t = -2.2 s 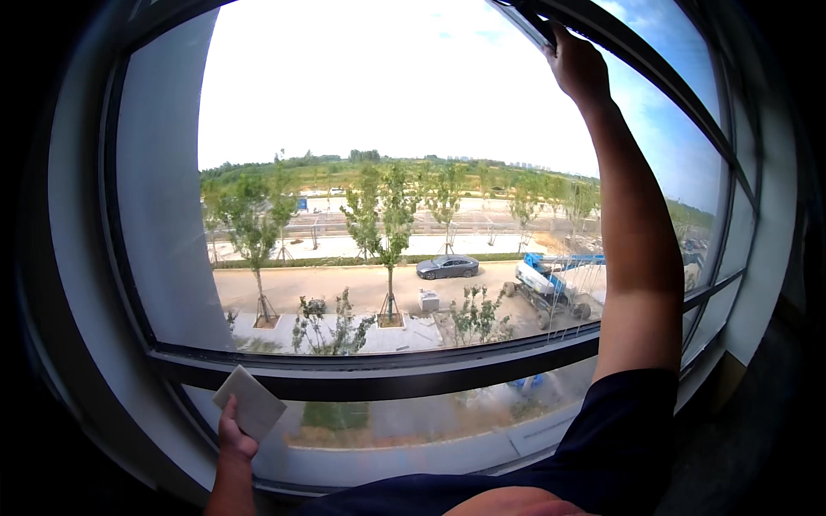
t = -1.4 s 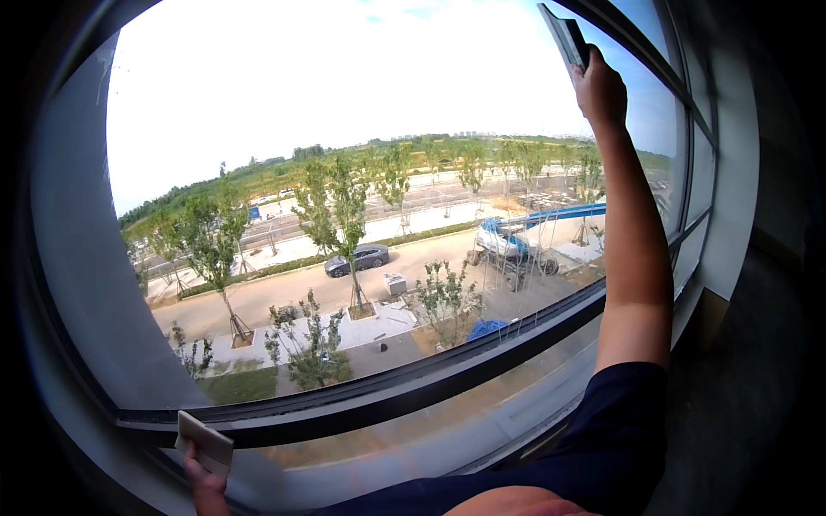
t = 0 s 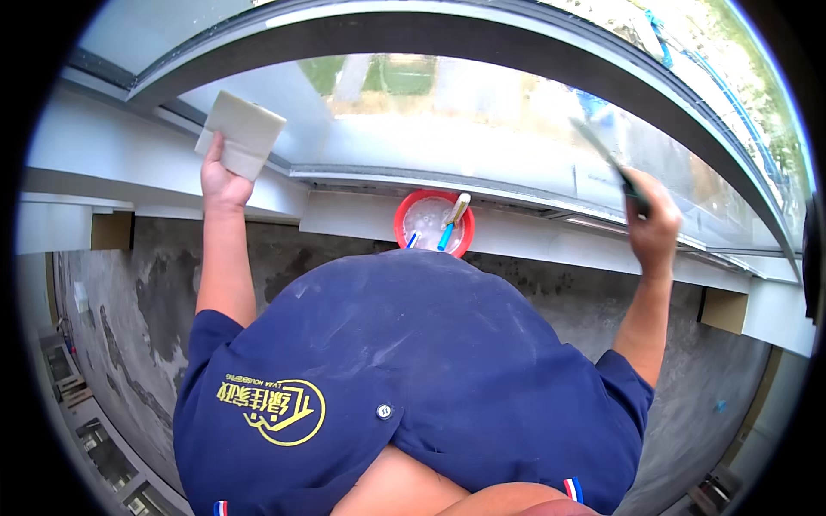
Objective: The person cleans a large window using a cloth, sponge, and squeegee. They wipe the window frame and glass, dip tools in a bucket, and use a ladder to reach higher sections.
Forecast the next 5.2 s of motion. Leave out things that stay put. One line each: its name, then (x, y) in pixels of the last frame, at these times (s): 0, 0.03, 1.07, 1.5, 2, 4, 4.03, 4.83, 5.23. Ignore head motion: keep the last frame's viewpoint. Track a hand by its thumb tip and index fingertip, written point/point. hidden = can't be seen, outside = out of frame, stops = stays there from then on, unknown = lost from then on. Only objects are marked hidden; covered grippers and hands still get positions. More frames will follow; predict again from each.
green wide-blade scraper: (609, 163) (584, 163) (549, 141) (696, 201) (676, 178) (590, 196) (611, 197) (403, 109) (347, 102)
white square sponge pad: (241, 134) (246, 136) (336, 181) (367, 190) hidden (402, 211) (401, 212) (323, 236) (291, 261)
left hand: (216, 131)/(233, 117) (220, 134)/(237, 121) (324, 164)/(341, 163) (358, 171)/(372, 175) unknown
right hand: (659, 195)/(659, 173) (619, 195)/(611, 168) (536, 163)/(566, 157) (683, 204)/(688, 205) (654, 193)/(673, 186) (578, 206)/(577, 203) (605, 208)/(602, 206) (396, 131)/(401, 122) (347, 122)/(355, 116)

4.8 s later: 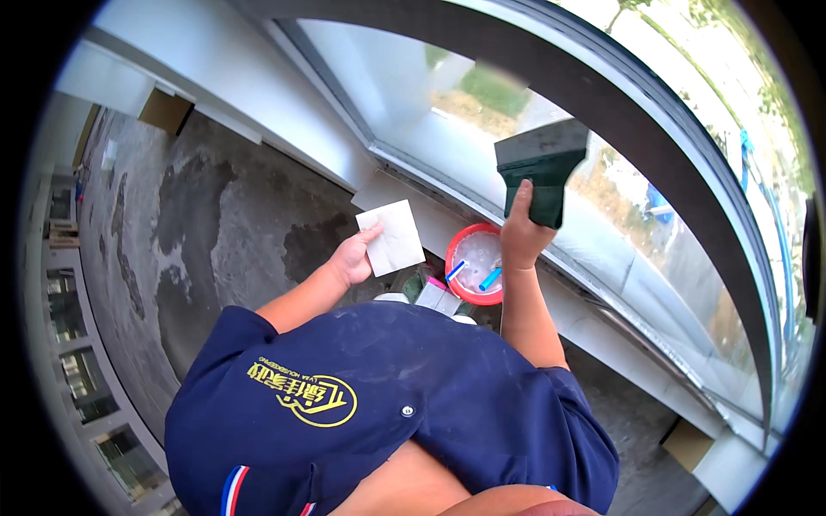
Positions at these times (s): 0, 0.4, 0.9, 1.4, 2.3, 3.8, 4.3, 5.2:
green wide-blade scraper: (541, 165) (486, 124) (346, 60) (549, 157) (430, 110) (378, 78) (427, 127) (403, 133)
white square sponge pad: (390, 237) (341, 242) (320, 252) (361, 224) (334, 241) (320, 276) (322, 299) (327, 313)
left hand: (381, 223)/(396, 222) (329, 233)/(343, 230) (307, 246)/(320, 243) (346, 215)/(362, 212) (320, 237)/(334, 231) (306, 275)/(318, 269) (308, 299)/(319, 295) (313, 313)/(325, 309)
right hand: (525, 183)/(532, 175) (478, 146)/(487, 142) (344, 78)/(355, 72) (542, 195)/(525, 152) (424, 135)/(401, 107) (374, 113)/(373, 100) (428, 161)/(428, 147) (404, 151)/(397, 141)

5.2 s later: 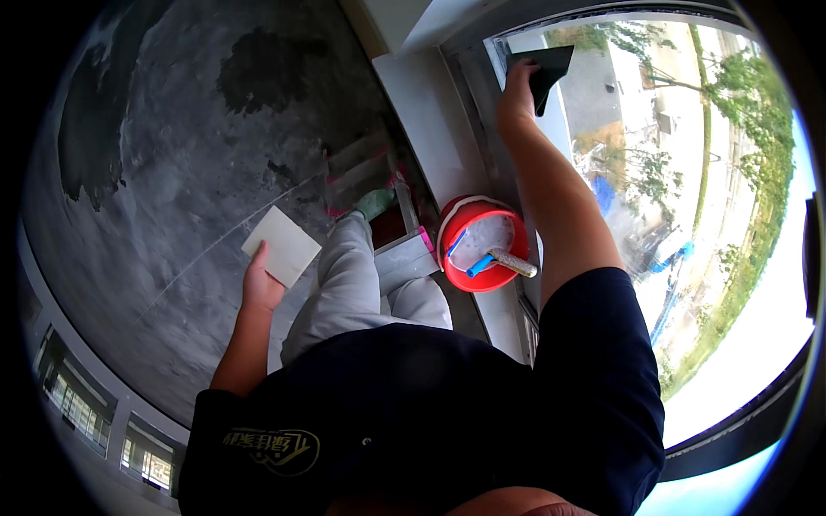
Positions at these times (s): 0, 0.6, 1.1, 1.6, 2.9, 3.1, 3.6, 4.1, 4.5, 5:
green wide-blade scraper: (543, 71) (595, 245) (529, 177) (695, 406) (545, 234) (629, 367) (554, 271) (605, 378) (594, 401) (579, 354)
white square sponge pad: (281, 245) (333, 223) hidden hidden (381, 236) (415, 239) (414, 241) (463, 253) (500, 258) (508, 259)
left hand: (262, 242)/(278, 233) (318, 213)/(332, 209) unknown
right hand: (524, 90)/(525, 69) (587, 265)/(607, 237) (529, 203)/(537, 184) (680, 412)/(690, 409) (543, 258)/(551, 240) (614, 383)/(627, 378) (551, 291)/(560, 275) (598, 392)/(613, 379) (579, 404)/(586, 404) (581, 361)/(579, 354)

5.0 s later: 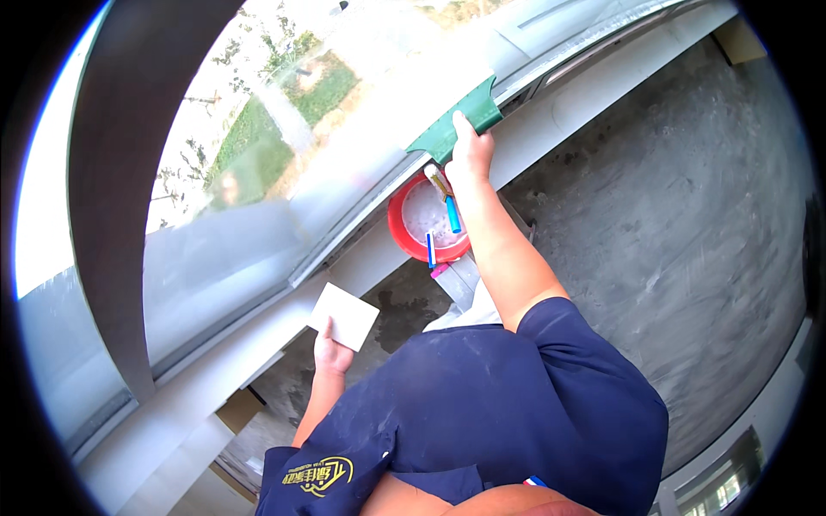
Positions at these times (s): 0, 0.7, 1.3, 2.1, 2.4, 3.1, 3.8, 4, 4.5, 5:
green wide-blade scraper: (454, 119) (491, 97) (433, 245) hidden hidden hidden hidden hidden hidden hidden
white square sponge pad: (343, 316) (366, 288) (377, 304) (262, 359) (178, 421) hidden hidden hidden (78, 446) (180, 360)
left hand: (327, 316)/(341, 306) (351, 283)/(361, 277) (366, 298)/(372, 292) (255, 369)/(256, 358) (181, 430)/(177, 419) unknown
right hand: (460, 112)/(464, 106) (487, 104)/(487, 101) (434, 237)/(436, 235) (376, 252)/(369, 245) (312, 250)/(308, 241) (319, 254)/(315, 240) (149, 270)/(134, 274) (153, 271)/(136, 271) (123, 281)/(112, 272) (101, 276)/(87, 256)

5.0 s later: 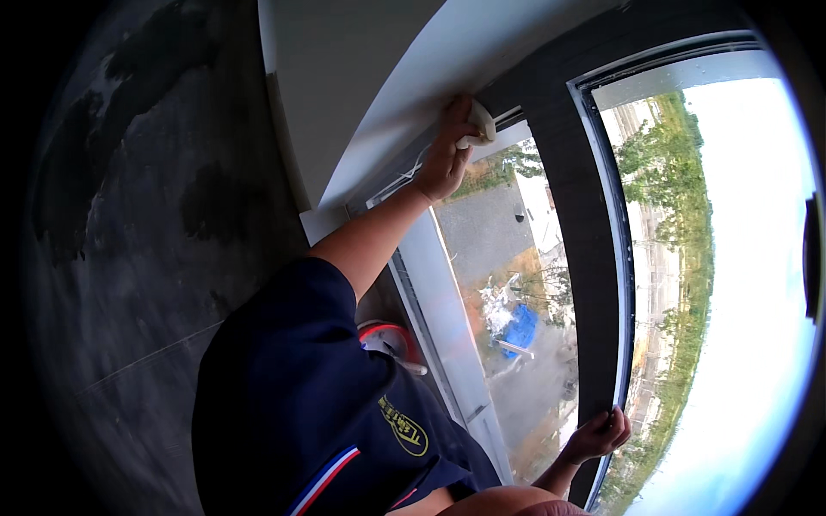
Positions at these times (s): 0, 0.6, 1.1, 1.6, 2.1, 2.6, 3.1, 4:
white square sponge pad: (474, 124) (458, 133) (482, 124) (467, 134) (445, 151) (417, 166) (396, 175) (360, 195)
left hand: (474, 141)/(477, 129) (460, 144)/(460, 122) (481, 146)/(479, 124) (483, 151)/(474, 126) (455, 170)/(449, 145) (427, 182)/(421, 160) (403, 185)/(401, 173) (369, 196)/(366, 201)
right hand: (610, 410)/(619, 409) (618, 414)/(626, 412) (626, 416)/(633, 414) (621, 412)/(625, 415) (624, 412)/(626, 416) (626, 412)/(632, 413) (628, 413)/(636, 410) (637, 428)/(652, 429)

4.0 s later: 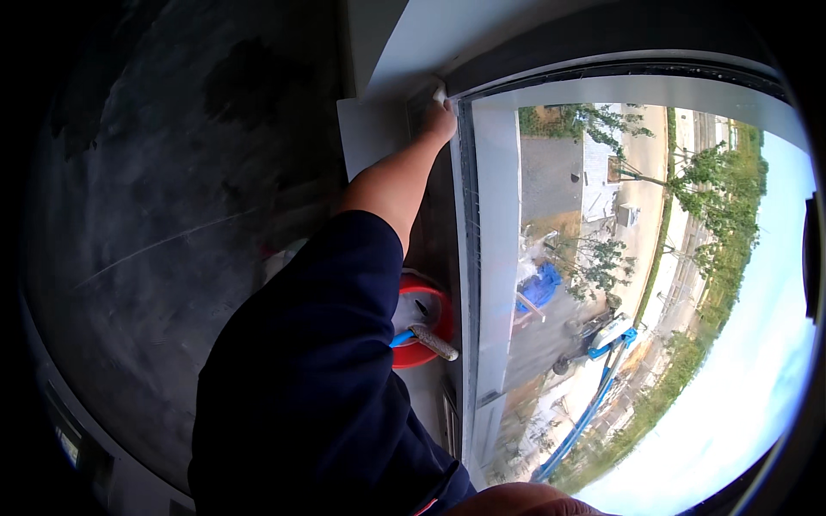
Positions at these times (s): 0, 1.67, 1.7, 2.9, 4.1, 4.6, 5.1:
white square sponge pad: (435, 94) hidden hidden outside outside outside (493, 489)

